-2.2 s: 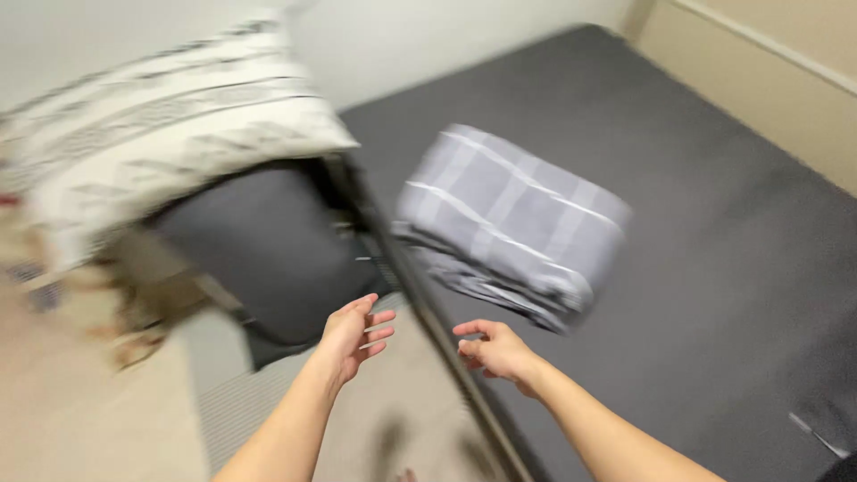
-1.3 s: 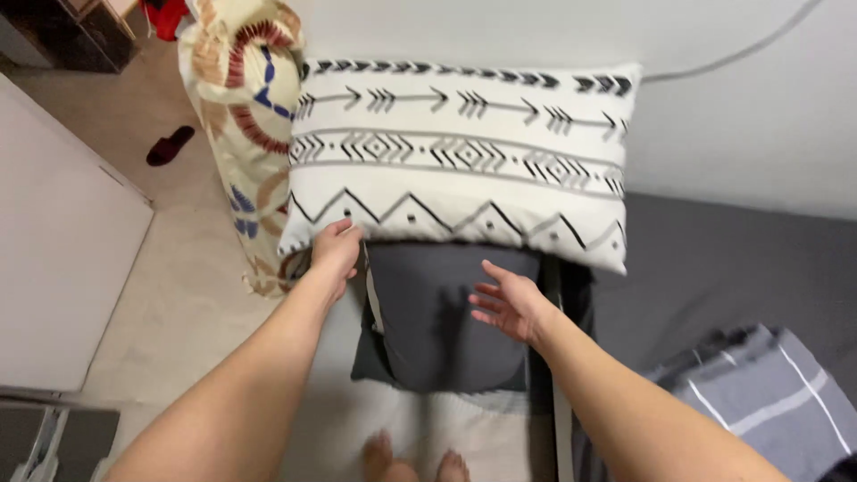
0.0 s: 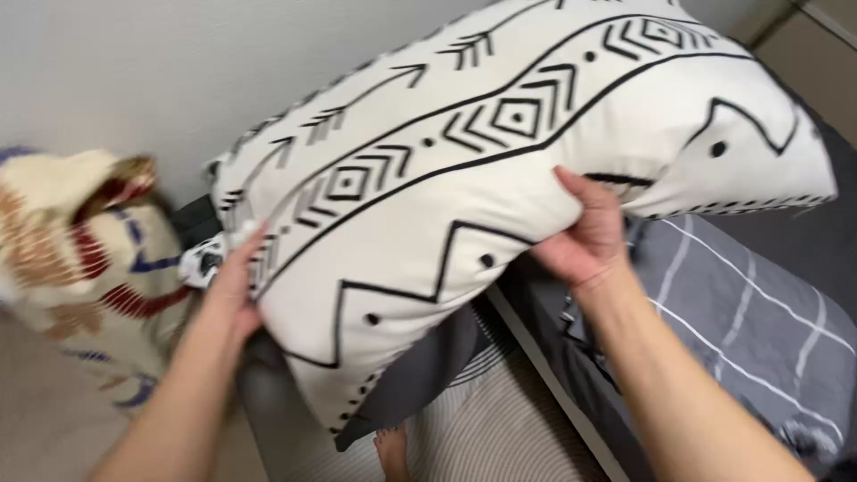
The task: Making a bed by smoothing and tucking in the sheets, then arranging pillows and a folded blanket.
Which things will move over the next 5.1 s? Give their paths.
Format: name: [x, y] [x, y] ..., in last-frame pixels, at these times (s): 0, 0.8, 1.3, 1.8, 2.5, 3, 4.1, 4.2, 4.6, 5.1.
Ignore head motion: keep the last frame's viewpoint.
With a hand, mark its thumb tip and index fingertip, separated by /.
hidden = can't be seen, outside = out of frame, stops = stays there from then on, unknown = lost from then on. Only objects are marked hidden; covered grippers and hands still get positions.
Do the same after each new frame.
white pillow with black arrow pattern: [475, 161] [717, 248] [742, 276] outside outside outside outside outside outside outside
left hand: [266, 228]/[287, 228] [570, 189]/[544, 165] [526, 235]/[532, 255] outside [792, 401]/[794, 389] outside/[795, 322] outside outside outside [757, 384]/[737, 372]
right hand: [561, 170]/[517, 154] [751, 350]/[721, 355] [699, 407]/[746, 347] outside outside outside outside outside outside outside/[821, 474]

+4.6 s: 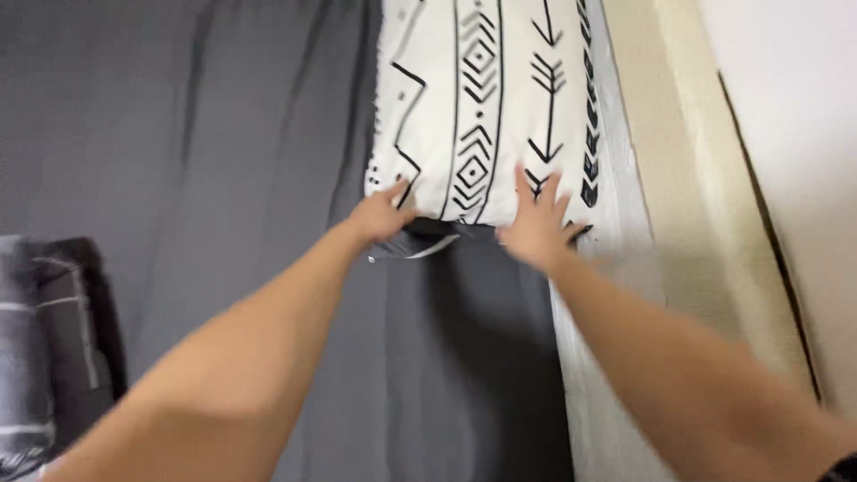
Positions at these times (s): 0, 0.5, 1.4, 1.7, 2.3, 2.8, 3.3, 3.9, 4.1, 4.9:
white pillow with black arrow pattern: [485, 94] [355, 91] stops
left hand: [416, 212]/[403, 178] [217, 481]/[225, 454] outside outside outside outside outside unknown
right hand: [493, 235]/[515, 167] [372, 464]/[358, 428] outside outside outside outside outside unknown

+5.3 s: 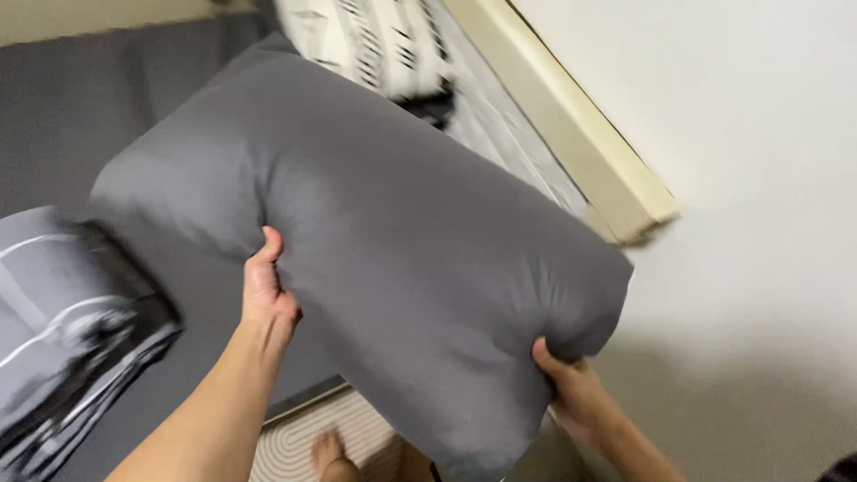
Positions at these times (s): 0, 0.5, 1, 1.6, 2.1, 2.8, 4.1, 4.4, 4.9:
dark gray pillow with white trim: [388, 248] [500, 215] [520, 222] [509, 212] [493, 212] stops
left hand: [268, 222]/[300, 229] [436, 175]/[431, 198] [462, 192]/[429, 192] [508, 238]/[485, 204] [403, 276]/[398, 275] outside unknown
right hand: [535, 337]/[544, 339] [541, 319]/[544, 345] [535, 300]/[539, 328] [504, 263]/[548, 240] [474, 333]/[478, 304] outside unknown

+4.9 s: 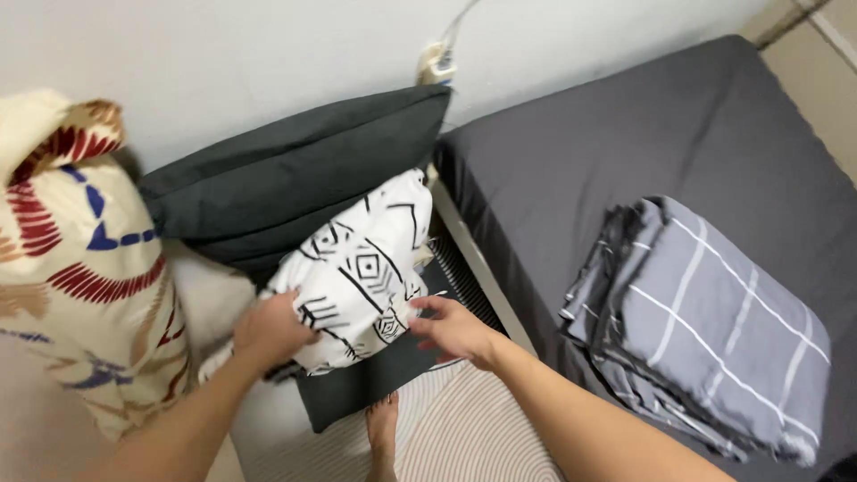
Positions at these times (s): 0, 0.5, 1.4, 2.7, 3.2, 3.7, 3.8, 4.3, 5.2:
white pillow with black arrow pattern: [348, 281] [550, 297] outside outside outside outside outside outside outside
folded gray checked blanket: [710, 328] [710, 328] [710, 328] [710, 328] [710, 328] [710, 328] [710, 328] [710, 328] [708, 179]
left hand: [322, 338]/[301, 306] [598, 365]/[603, 338] outside outside outside outside outside [796, 316]/[763, 299] [702, 191]/[681, 207]
right hand: [411, 328]/[409, 311] [573, 285]/[565, 281] outside outside outside outside outside outside [783, 280]/[758, 287]

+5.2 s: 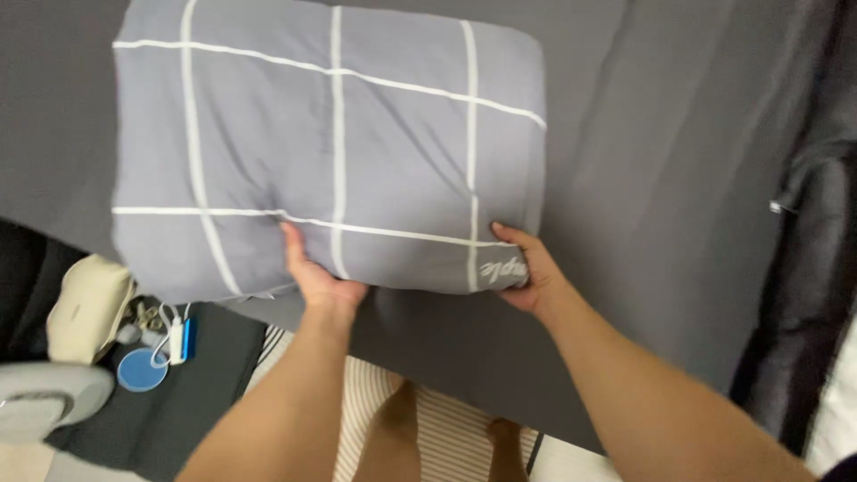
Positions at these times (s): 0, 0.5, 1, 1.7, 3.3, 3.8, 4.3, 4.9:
folded gray checked blanket: [328, 150] [553, 167] outside outside outside outside outside outside
left hand: [284, 220]/[327, 207] [372, 165]/[406, 146] outside outside outside outside outside [722, 238]/[703, 223]
right hand: [495, 224]/[487, 234] [598, 327]/[569, 328] outside outside outside outside outside [819, 410]/[818, 358]

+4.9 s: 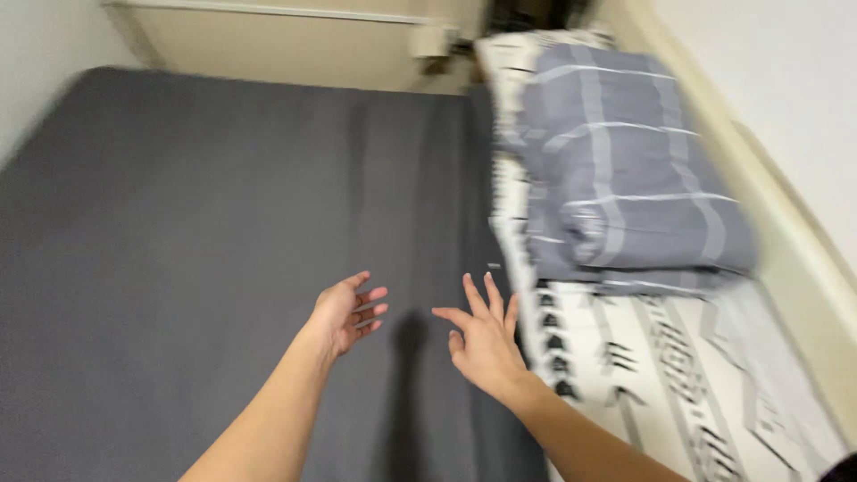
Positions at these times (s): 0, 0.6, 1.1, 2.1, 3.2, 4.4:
left hand: [360, 276]/[369, 275] outside outside outside outside outside
right hand: [454, 336]/[434, 309] outside outside unknown

